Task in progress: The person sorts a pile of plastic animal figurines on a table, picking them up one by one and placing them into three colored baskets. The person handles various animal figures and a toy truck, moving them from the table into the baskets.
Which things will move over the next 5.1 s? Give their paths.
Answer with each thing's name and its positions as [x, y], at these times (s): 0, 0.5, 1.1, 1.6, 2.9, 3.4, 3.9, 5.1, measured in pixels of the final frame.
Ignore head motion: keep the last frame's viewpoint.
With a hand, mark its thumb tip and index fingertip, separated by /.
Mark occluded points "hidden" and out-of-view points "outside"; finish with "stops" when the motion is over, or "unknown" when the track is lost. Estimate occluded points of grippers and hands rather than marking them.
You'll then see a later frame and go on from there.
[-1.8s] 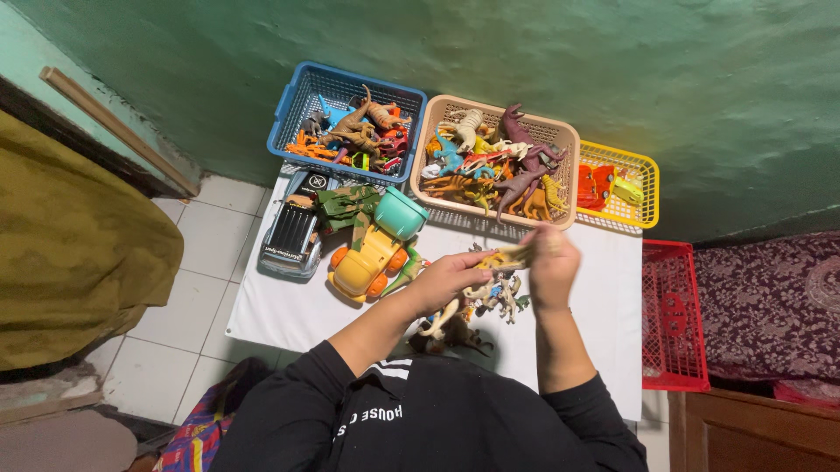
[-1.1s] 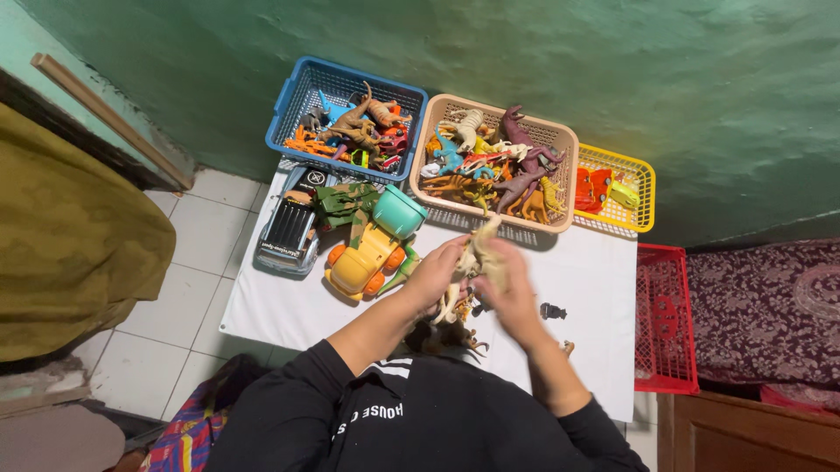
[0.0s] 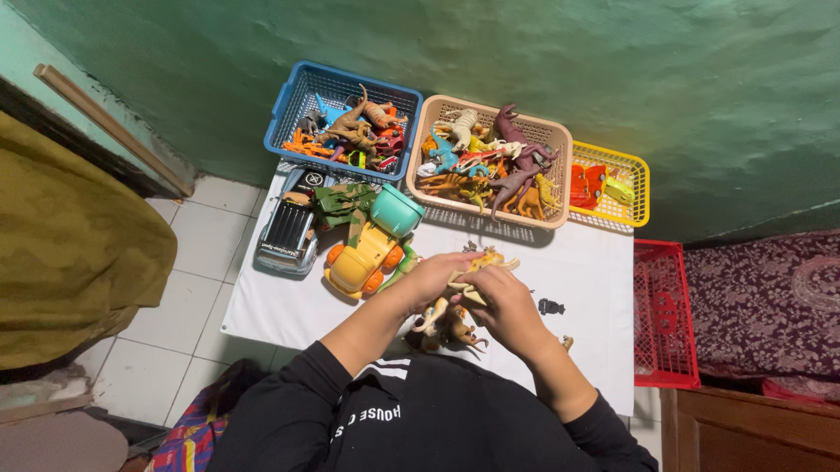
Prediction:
beige wiping cloth: [472, 288] [494, 276] [458, 245] [456, 252] [476, 274] [489, 284] [521, 278] [554, 264]
yellow spotted toy giraffe: [484, 262] [478, 263] [473, 255] [454, 233] [429, 237] [454, 241] [456, 254] [587, 113]
left hand: [468, 263]/[486, 256] [478, 262]/[494, 257] [441, 228]/[461, 229] [435, 222]/[454, 228] [417, 207]/[430, 211] [456, 233]/[462, 221] [468, 252]/[467, 244] [448, 260]/[452, 256]
right hand: [459, 305]/[458, 280] [487, 272]/[494, 269] [464, 283]/[466, 245] [462, 279]/[456, 254] [467, 275]/[483, 280] [504, 254]/[495, 263] [514, 268]/[511, 248] [546, 245]/[551, 236]

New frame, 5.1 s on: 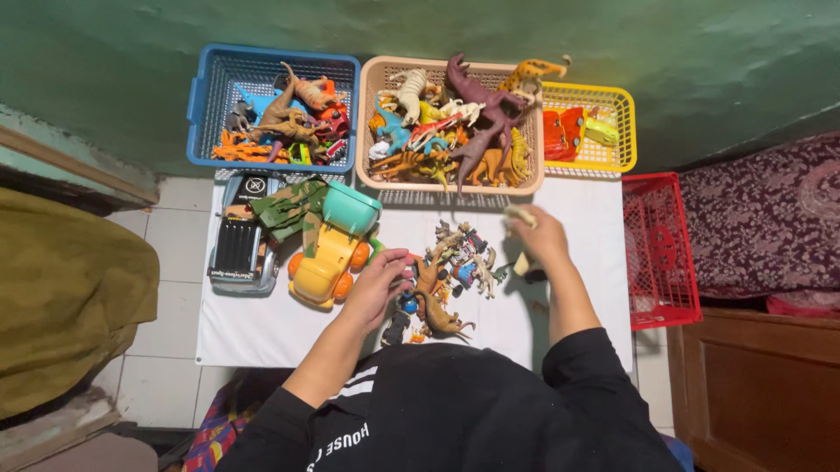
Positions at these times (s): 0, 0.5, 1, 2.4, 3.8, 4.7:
beige wiping cloth: [522, 239] [566, 149] [501, 94] [466, 306] [456, 313] [455, 308]
yellow spotted toy giraffe: [528, 75] [528, 75] [484, 40] [454, 87] stops
small black figurine: [535, 277] [535, 277] [535, 277] [402, 226] hidden hidden
left hand: [401, 262]/[407, 254] [407, 265]/[412, 258] [403, 245]/[409, 237] [395, 253]/[395, 246] [435, 280]/[440, 267] [431, 284]/[445, 290]
right hand: [511, 220]/[518, 207] [567, 133]/[583, 117] [488, 88]/[486, 68] [459, 278]/[459, 270] [445, 298]/[447, 273] [453, 283]/[446, 267]

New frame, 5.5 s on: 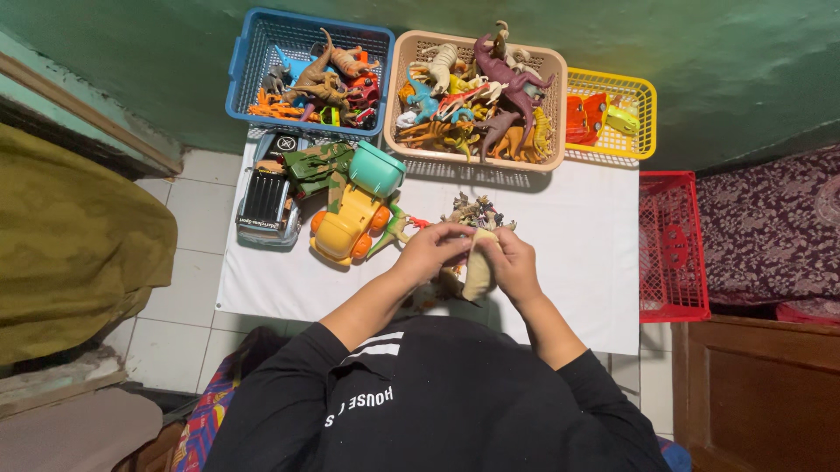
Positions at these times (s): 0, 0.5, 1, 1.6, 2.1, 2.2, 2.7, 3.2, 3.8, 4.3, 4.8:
beige wiping cloth: [478, 266] [486, 251] [482, 248] [541, 186] [512, 239] [519, 240] [482, 239] [466, 232] [482, 257] [487, 259] [468, 229]
small dark green figurine: hidden hidden hidden [511, 233] [507, 235] [510, 231] [452, 228] hidden hidden [477, 238] hidden
left hand: [466, 244]/[473, 235] [460, 242]/[462, 234] [460, 241]/[462, 232] [454, 241]/[456, 234] [448, 244]/[451, 236] [451, 245]/[454, 238] [460, 234]/[465, 226] [467, 258]/[464, 255] [472, 261]/[475, 269] [466, 243]/[471, 240] [460, 242]/[472, 234]
right hand: [484, 238]/[482, 239] [482, 237]/[485, 232] [500, 225]/[486, 212] [554, 167]/[554, 160] [508, 244]/[513, 232] [507, 241]/[516, 229] [479, 242]/[484, 227] [464, 236]/[463, 230] [480, 240]/[475, 234] [491, 231]/[481, 229] [468, 248]/[472, 224]

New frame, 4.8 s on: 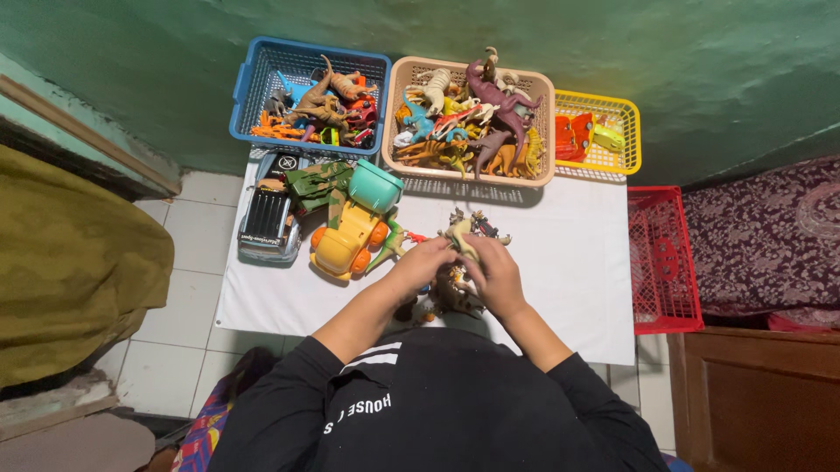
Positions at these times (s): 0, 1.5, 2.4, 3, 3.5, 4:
beige wiping cloth: [463, 241] [493, 269] [503, 266] [484, 270] [470, 245] [490, 248]
small cream animal figurine: hidden hidden [488, 272] [467, 257] [466, 250] [465, 242]
left hand: [456, 254]/[467, 247] [461, 253]/[463, 246] [443, 258]/[448, 250] [465, 270]/[466, 255] [461, 270]/[465, 270] [455, 254]/[459, 249]
right hand: [464, 260]/[466, 236] [483, 256]/[481, 253] [492, 266]/[496, 265] [477, 260]/[473, 252] [466, 242]/[462, 242] [489, 234]/[485, 227]

